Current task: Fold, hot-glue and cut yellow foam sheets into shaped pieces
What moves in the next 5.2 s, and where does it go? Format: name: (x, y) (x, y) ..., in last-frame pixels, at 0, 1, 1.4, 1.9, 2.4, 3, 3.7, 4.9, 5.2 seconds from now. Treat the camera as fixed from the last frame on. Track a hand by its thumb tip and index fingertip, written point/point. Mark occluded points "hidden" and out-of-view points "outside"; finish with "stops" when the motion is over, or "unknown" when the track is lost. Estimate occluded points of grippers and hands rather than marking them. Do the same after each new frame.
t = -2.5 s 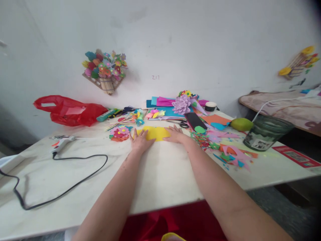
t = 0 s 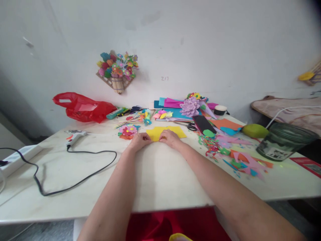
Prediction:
left hand: (152, 141)/(149, 141) (150, 141)/(148, 141) (148, 140)/(147, 141) (148, 142)/(144, 141) (154, 138)/(150, 131) (153, 138)/(148, 132) (151, 138)/(148, 132) (154, 137)/(149, 132) (158, 138)/(148, 133)
right hand: (160, 140)/(160, 140) (157, 139)/(161, 140) (156, 139)/(161, 140) (155, 139)/(160, 139) (155, 139)/(158, 129) (155, 138)/(157, 130) (164, 136)/(166, 130) (164, 136)/(167, 131) (166, 136)/(169, 130)

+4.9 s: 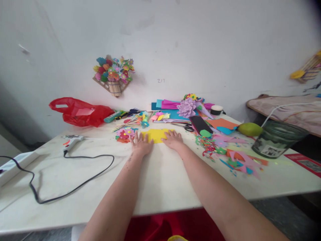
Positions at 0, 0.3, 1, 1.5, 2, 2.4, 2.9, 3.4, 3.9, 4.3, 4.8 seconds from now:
yellow foam sheet: (156, 136) (156, 136) (156, 135) (158, 136) (158, 136) (158, 136) (158, 136) (159, 134) (158, 133) (159, 132) (161, 119)
left hand: (152, 140)/(147, 135) (156, 140)/(147, 135) (154, 140)/(147, 135) (143, 138)/(142, 130) (154, 140)/(154, 140) (150, 135)/(150, 137) (150, 134)/(150, 136) (158, 140)/(158, 140) (154, 137)/(155, 138) (149, 135)/(150, 135) (145, 132)/(149, 127)
right hand: (162, 138)/(165, 133) (164, 137)/(167, 131) (163, 138)/(164, 133) (174, 134)/(174, 132) (169, 141)/(166, 140) (168, 141)/(166, 142) (167, 141)/(166, 142) (165, 139)/(164, 138) (164, 135)/(163, 135) (170, 133)/(170, 131) (170, 127)/(167, 122)

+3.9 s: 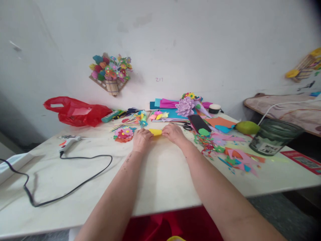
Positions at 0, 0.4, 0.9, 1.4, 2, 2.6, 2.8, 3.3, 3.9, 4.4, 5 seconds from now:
yellow foam sheet: (156, 132) (158, 131) (159, 118) (159, 131) (157, 132) (165, 114) (156, 128) (157, 134) stops
left hand: (153, 136)/(154, 137) (147, 135)/(148, 135) (144, 132)/(147, 126) (150, 138)/(152, 135) (151, 139)/(152, 137) (149, 132)/(147, 122) (153, 135)/(152, 127) (154, 142)/(153, 142) stops
right hand: (163, 134)/(162, 135) (169, 132)/(169, 130) (169, 126)/(165, 122) (168, 134)/(168, 135) (165, 134)/(163, 136) (173, 123)/(171, 124) (164, 132)/(162, 134) (163, 139)/(160, 139) (161, 140)/(160, 141) stops

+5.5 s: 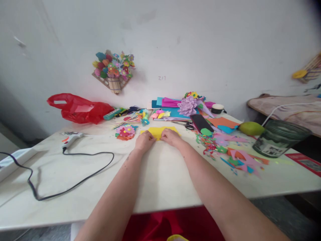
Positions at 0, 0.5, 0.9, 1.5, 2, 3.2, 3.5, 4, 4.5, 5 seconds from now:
left hand: (155, 139)/(153, 140) (154, 138)/(153, 140) (154, 138)/(152, 140) (155, 137)/(152, 138) (153, 138)/(152, 133) (157, 138)/(154, 132) (157, 138)/(154, 134) (157, 137)/(154, 133) (161, 138)/(159, 133) (159, 138)/(158, 132)

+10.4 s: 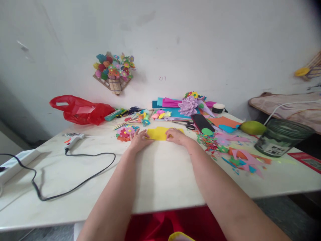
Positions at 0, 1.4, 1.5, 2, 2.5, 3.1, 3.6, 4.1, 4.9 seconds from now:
left hand: (152, 141)/(150, 139) (152, 141)/(149, 141) (151, 140)/(149, 140) (150, 141)/(148, 141) (150, 141)/(147, 142) (150, 141)/(146, 142) (150, 142)/(146, 142) (153, 137)/(148, 132) (152, 138)/(146, 133)
right hand: (168, 139)/(167, 139) (158, 140)/(159, 140) (158, 140)/(160, 140) (157, 138)/(160, 140) (156, 138)/(160, 140) (154, 138)/(160, 140) (153, 139)/(160, 140) (154, 139)/(156, 132) (160, 136)/(161, 130)

